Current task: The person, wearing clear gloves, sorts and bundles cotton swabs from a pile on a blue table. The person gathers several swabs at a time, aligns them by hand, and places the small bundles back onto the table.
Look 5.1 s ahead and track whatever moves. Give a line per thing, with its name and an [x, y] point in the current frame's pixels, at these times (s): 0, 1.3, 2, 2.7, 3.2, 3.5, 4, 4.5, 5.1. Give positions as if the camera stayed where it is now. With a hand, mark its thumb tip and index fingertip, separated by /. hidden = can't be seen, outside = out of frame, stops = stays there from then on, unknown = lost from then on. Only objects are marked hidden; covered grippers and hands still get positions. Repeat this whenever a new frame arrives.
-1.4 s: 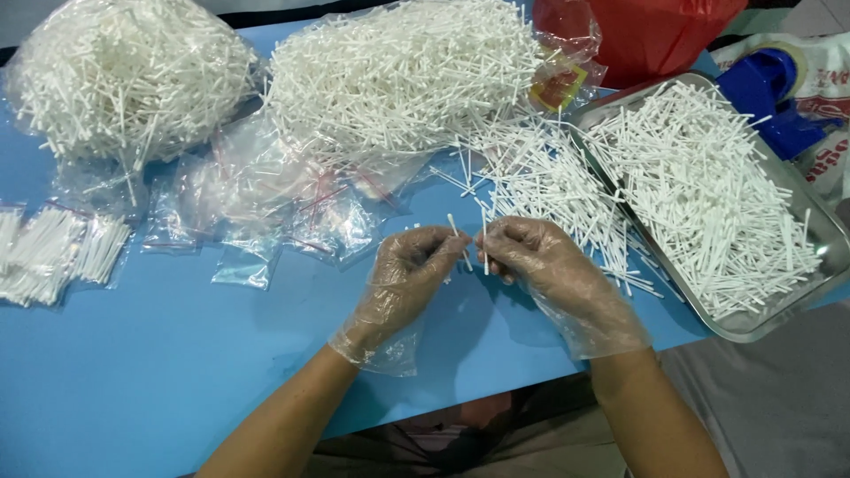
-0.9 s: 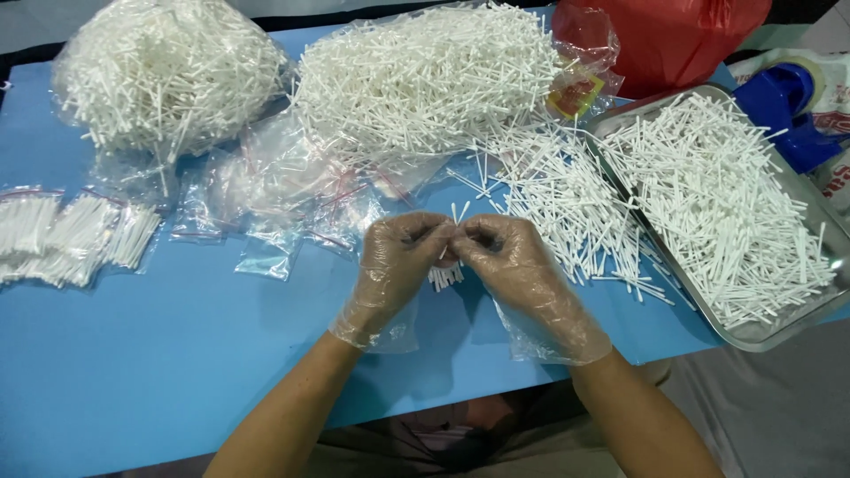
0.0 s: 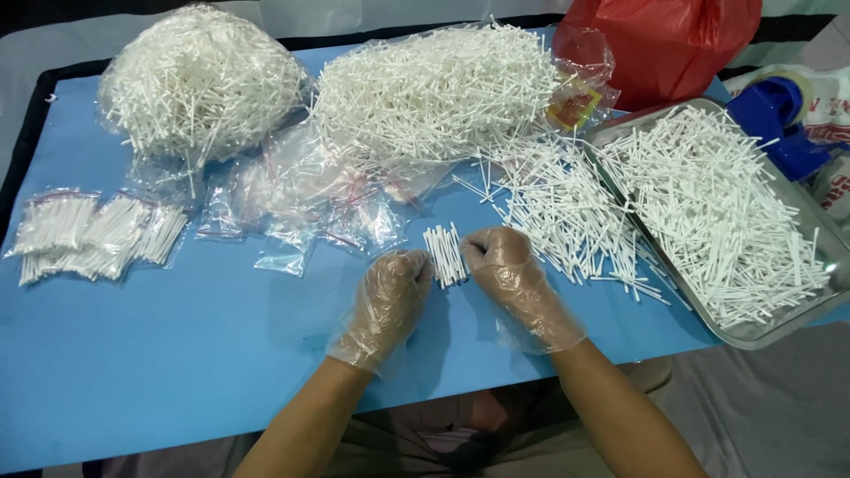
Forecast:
small clear zip bag: hidden [412, 180] [429, 171] [385, 185] [398, 179] [409, 202] [396, 213] [388, 218] [385, 217]
left hand: [424, 264]/[421, 280] [361, 245]/[360, 250] [434, 217]/[405, 207] [358, 184]/[392, 179] [386, 199]/[348, 163] [427, 236]/[397, 148] [429, 238]/[404, 178] [417, 233]/[398, 187] [413, 217]/[384, 176]
right hand: [465, 246]/[466, 243] [447, 170]/[449, 170] [449, 171]/[449, 173] [378, 223]/[379, 202] [423, 193]/[426, 198] [426, 211]/[424, 216] [405, 207]/[413, 211] [392, 231]/[381, 204] [421, 267]/[456, 254]

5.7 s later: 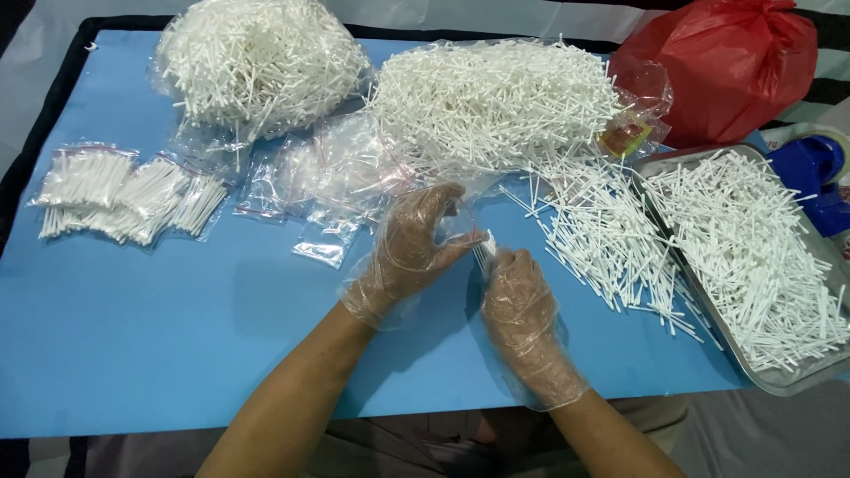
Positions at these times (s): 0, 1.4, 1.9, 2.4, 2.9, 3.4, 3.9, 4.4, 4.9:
small clear zip bag: [458, 227] [479, 245] [480, 249] [481, 248] [489, 250] [479, 242] [472, 240] [454, 222] [442, 216]
small bundle of white cotton swabs: [486, 254] [511, 247] [533, 238] [505, 255] [500, 250] [481, 242] [474, 239] [455, 221] [443, 216]
left hand: [485, 230]/[461, 187] [505, 260]/[485, 218] [506, 263]/[489, 215] [504, 245]/[489, 227] [507, 265]/[491, 230] [517, 248]/[477, 222] [513, 239]/[469, 224] [493, 214]/[450, 203] [484, 219]/[439, 196]
right hand: [493, 274]/[501, 273] [519, 252]/[511, 277] [543, 254]/[544, 243] [524, 256]/[523, 267] [506, 254]/[522, 256] [487, 226]/[485, 202] [494, 240]/[491, 216] [469, 270]/[454, 261] [471, 268]/[459, 271]

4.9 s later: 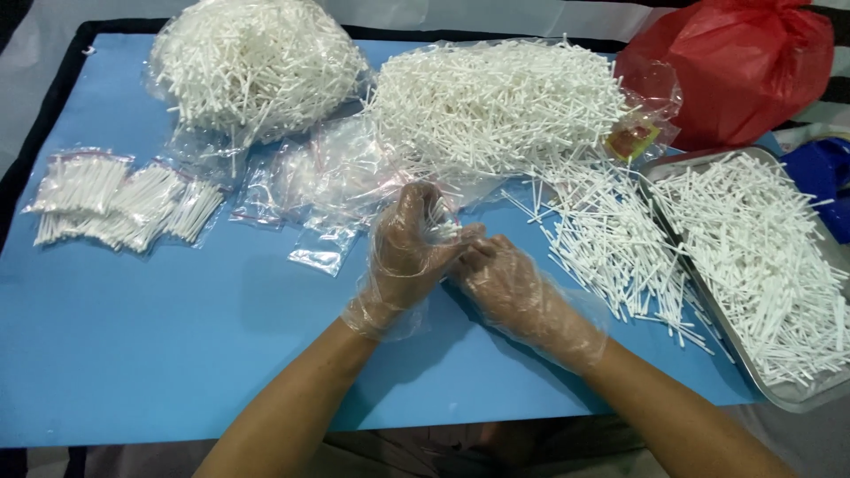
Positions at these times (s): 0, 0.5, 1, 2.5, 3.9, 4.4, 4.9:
small clear zip bag: [442, 223] [441, 222] [458, 231] [457, 239] [469, 246] [478, 250] [471, 246]
small bundle of white cotton swabs: [442, 223] [441, 225] [455, 235] [457, 242] [482, 251] [485, 251] [472, 246]
left hand: [486, 226]/[439, 202] [485, 226]/[438, 198] [497, 235]/[459, 198] [503, 247]/[466, 207] [492, 222]/[473, 210] [504, 234]/[480, 218] [513, 248]/[472, 220]
right hand: [471, 274]/[460, 277] [465, 255]/[472, 276] [523, 220]/[516, 220] [502, 272]/[512, 282] [512, 258]/[504, 268] [507, 245]/[500, 248] [522, 234]/[527, 192]

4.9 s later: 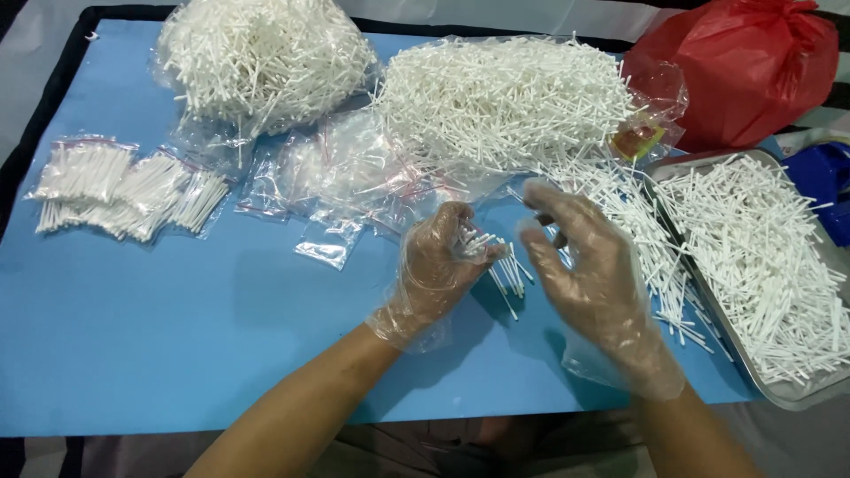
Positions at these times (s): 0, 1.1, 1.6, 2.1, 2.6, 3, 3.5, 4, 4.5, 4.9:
small clear zip bag: [470, 242] [464, 243] [468, 243] [479, 251] [484, 259] [478, 252] [478, 253] [474, 249] stops
small bundle of white cotton swabs: [471, 242] [464, 243] [468, 243] [479, 251] [485, 259] [482, 252] [478, 253] [474, 249] stops
right hand: [521, 229]/[526, 188] [507, 278]/[521, 284] [527, 262]/[528, 271] [536, 258]/[527, 268] [511, 253]/[513, 272] [494, 258]/[491, 234] [485, 254]/[482, 246] [505, 306]/[523, 264] [505, 283]/[518, 286] [536, 263]/[532, 270]

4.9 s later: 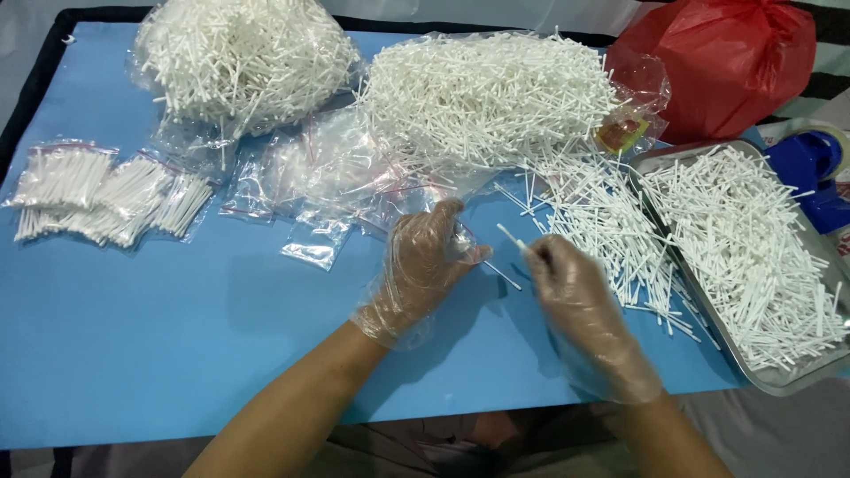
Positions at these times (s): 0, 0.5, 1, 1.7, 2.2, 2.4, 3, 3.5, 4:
small clear zip bag: [461, 240] [466, 249] [468, 252] [467, 247] [465, 245] [469, 246] [465, 246] [472, 245] [476, 224]
small bundle of white cotton swabs: [461, 240] [466, 249] [468, 252] [465, 247] [465, 245] [469, 246] [472, 244] [474, 242] [475, 224]
left hand: [499, 249]/[462, 204] [504, 245]/[467, 204] [494, 242]/[468, 203] [505, 252]/[465, 201] [502, 253]/[467, 198] [504, 257]/[471, 198] [485, 254]/[472, 194] [494, 261]/[496, 205] [478, 239]/[468, 222]
right hand: [527, 258]/[524, 265] [523, 247]/[518, 256] [472, 252]/[471, 249] [500, 241]/[493, 224] [521, 272]/[524, 269] [548, 255]/[540, 244] [468, 245]/[466, 240] [489, 242]/[490, 241] [507, 210]/[507, 216]

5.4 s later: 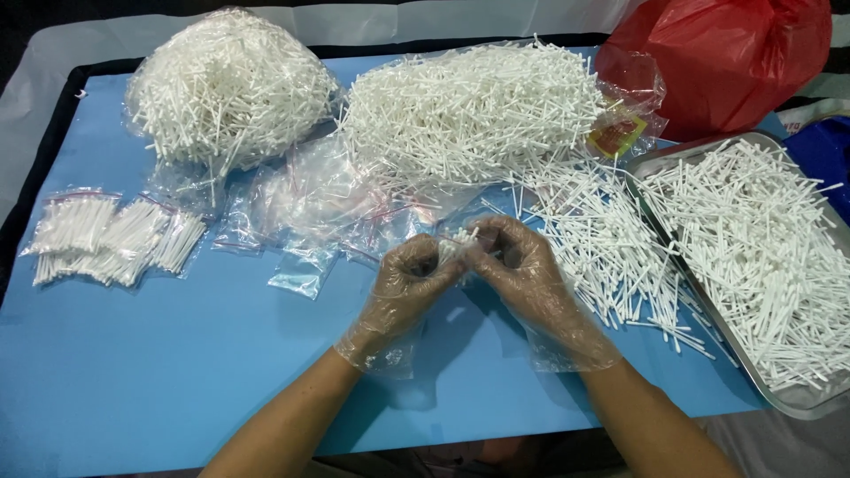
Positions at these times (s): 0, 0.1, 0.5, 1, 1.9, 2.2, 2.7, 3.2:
small clear zip bag: [458, 250] [455, 252] [458, 261] [451, 284] [452, 282] [452, 279] [448, 263] [445, 253]
small bundle of white cotton swabs: [458, 247] [455, 249] [458, 265] [451, 290] [452, 289] [452, 284] [448, 263] [442, 253]
left hand: [472, 260]/[454, 273] [475, 269]/[453, 276] [467, 257]/[456, 288] [450, 246]/[466, 273] [453, 234]/[481, 252] [444, 238]/[477, 248] [438, 250]/[457, 227] [465, 259]/[456, 235]
right hand: [463, 250]/[467, 242] [466, 250]/[468, 244] [468, 248]/[470, 225] [464, 271]/[452, 258] [463, 277]/[456, 254] [469, 272]/[456, 249] [457, 271]/[463, 262] [461, 271]/[463, 266]

